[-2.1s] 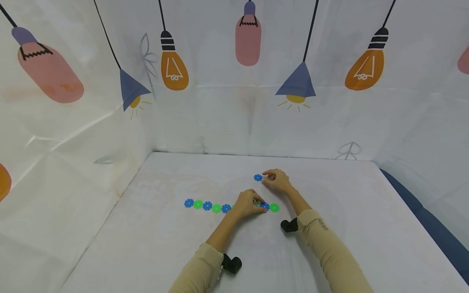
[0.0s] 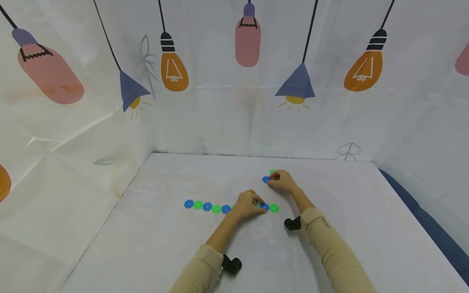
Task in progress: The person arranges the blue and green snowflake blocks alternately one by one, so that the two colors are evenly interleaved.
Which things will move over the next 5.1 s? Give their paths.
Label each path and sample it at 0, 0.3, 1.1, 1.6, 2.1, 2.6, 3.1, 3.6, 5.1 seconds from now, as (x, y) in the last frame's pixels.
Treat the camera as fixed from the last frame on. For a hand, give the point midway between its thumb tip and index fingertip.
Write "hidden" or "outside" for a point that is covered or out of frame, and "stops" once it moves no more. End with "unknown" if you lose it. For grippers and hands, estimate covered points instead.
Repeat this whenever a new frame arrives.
blue snowflake block: (266, 179) (266, 179) (266, 179) (268, 179) (280, 187) (285, 204) (284, 209) stops
left hand: (267, 210) (267, 210) (277, 211) stops
right hand: (271, 182) (271, 182) (271, 182) (273, 182) (286, 190) (291, 207) (289, 213) (289, 213) (277, 175)

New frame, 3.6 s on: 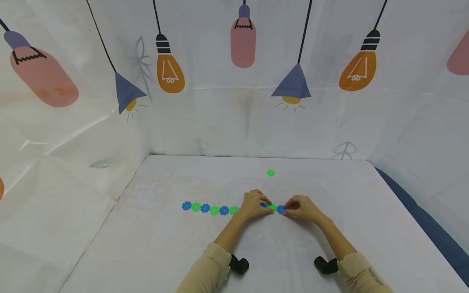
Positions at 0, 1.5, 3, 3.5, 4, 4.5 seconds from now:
right hand: (287, 213) (274, 175) (275, 176) stops

